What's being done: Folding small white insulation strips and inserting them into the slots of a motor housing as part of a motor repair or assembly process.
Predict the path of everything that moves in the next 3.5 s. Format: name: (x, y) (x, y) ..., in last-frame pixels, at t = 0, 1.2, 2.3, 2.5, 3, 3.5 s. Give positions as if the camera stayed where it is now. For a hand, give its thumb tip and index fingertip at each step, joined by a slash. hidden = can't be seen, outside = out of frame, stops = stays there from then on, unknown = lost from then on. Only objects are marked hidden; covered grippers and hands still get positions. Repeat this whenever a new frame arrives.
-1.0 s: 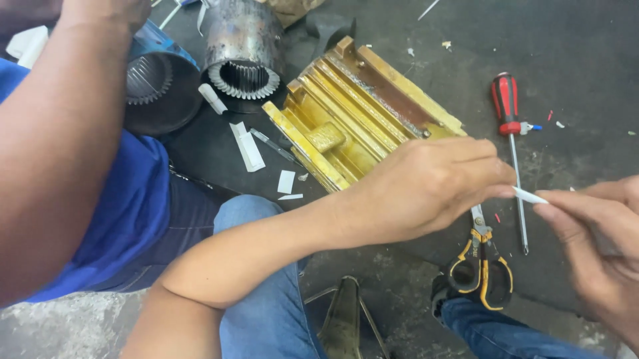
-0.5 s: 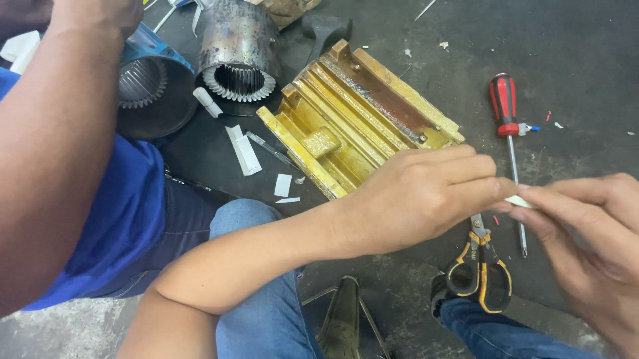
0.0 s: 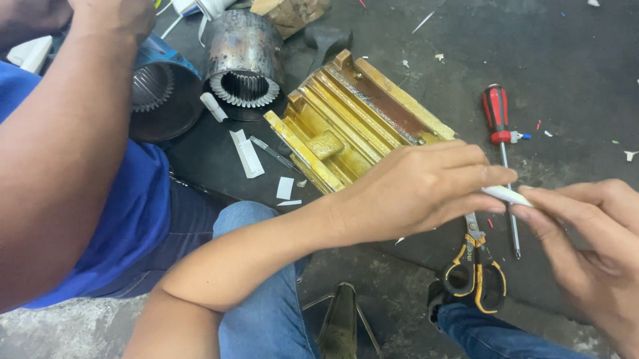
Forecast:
folded white insulation strip: (507, 195) (501, 193) (506, 203) (508, 188) (501, 193) (444, 183)
left hand: (498, 210)/(506, 179) (491, 212)/(503, 178) (502, 217)/(494, 198) (493, 203)/(505, 172) (485, 195)/(479, 185) (465, 123)/(467, 108)
right hand: (519, 209)/(526, 189) (520, 208)/(524, 184) (516, 210)/(513, 196) (525, 198)/(533, 181) (507, 201)/(513, 185) (451, 193)/(456, 189)

